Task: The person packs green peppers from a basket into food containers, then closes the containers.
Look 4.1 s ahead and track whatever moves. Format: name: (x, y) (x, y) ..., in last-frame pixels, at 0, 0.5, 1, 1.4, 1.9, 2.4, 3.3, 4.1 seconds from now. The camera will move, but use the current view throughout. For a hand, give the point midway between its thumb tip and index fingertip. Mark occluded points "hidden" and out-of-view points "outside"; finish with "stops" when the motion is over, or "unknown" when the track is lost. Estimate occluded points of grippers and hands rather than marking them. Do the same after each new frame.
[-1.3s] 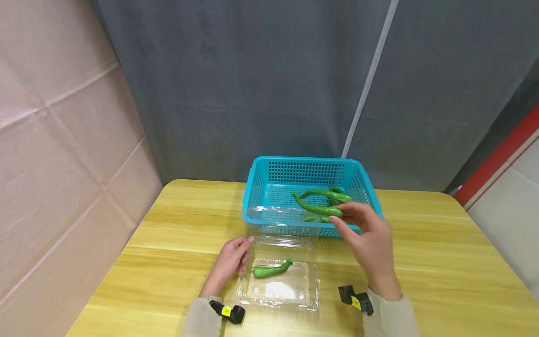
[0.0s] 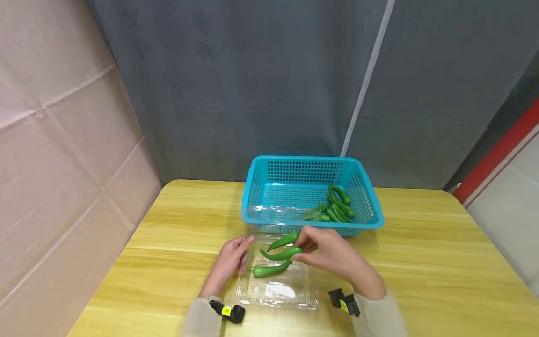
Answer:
pair of curved green peppers: (283, 249) (282, 259) (281, 264) (280, 265) (282, 270) (279, 270) (277, 274) (277, 275)
right hand: (295, 257) (292, 265) (291, 267) (290, 268) (293, 274) (293, 276) (293, 279) (289, 274)

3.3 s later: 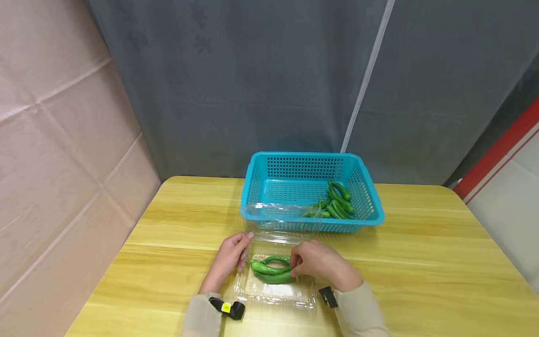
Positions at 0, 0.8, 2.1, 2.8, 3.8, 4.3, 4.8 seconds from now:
right hand: (293, 276) (289, 271) (324, 213) (321, 203) (319, 205) (316, 210) (316, 211)

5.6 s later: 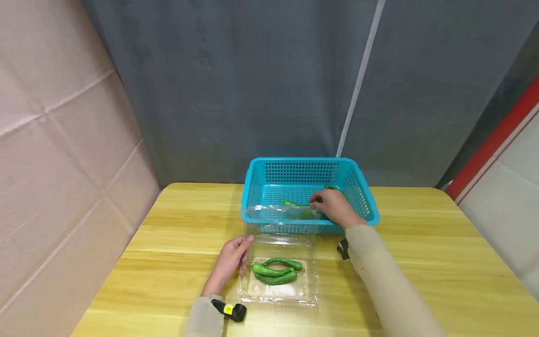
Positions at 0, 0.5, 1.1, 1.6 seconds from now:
single light green pepper: (297, 206) (298, 196) (300, 189) (304, 184)
right hand: (310, 206) (311, 199) (314, 194) (318, 190)

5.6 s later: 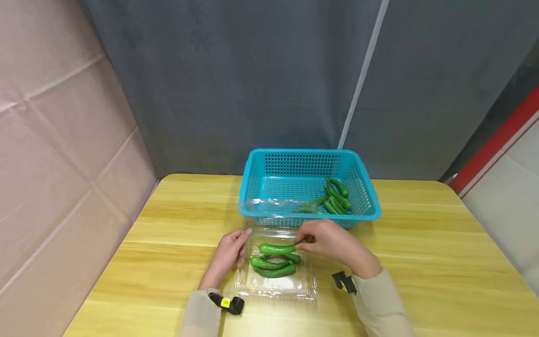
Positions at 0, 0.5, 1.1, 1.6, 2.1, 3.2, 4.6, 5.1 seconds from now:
right hand: (296, 250) (292, 251) (287, 254) (286, 256) (285, 255) (281, 250) (331, 202) (338, 198)

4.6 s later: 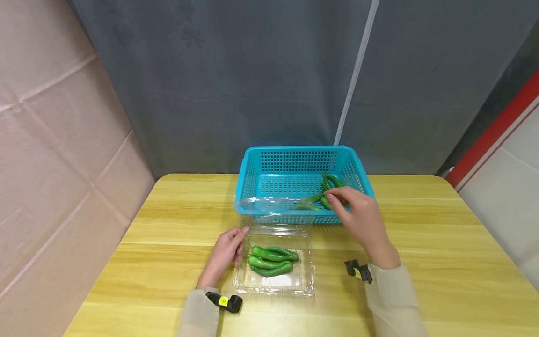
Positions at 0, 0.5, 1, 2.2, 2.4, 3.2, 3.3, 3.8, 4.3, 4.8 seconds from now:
right hand: (328, 198) (334, 195) (330, 188) (333, 193) (334, 196) (336, 204) (336, 205) (334, 208) (336, 204) (337, 197)

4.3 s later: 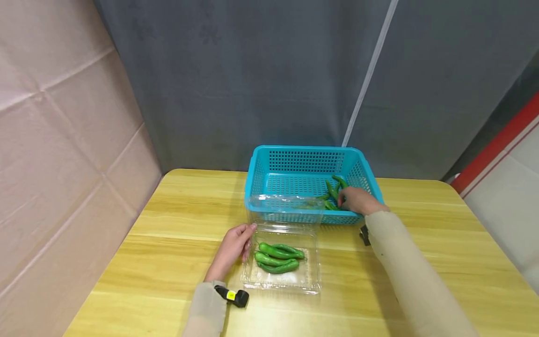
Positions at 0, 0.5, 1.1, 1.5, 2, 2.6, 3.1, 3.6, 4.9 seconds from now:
pair of dark green peppers: (334, 192) (334, 191) (334, 194) (333, 191) (337, 186) (336, 182) (337, 181) (339, 184) (339, 185)
right hand: (343, 205) (345, 198) (347, 195) (346, 193) (350, 188) (350, 185) (350, 184) (352, 190) (353, 194)

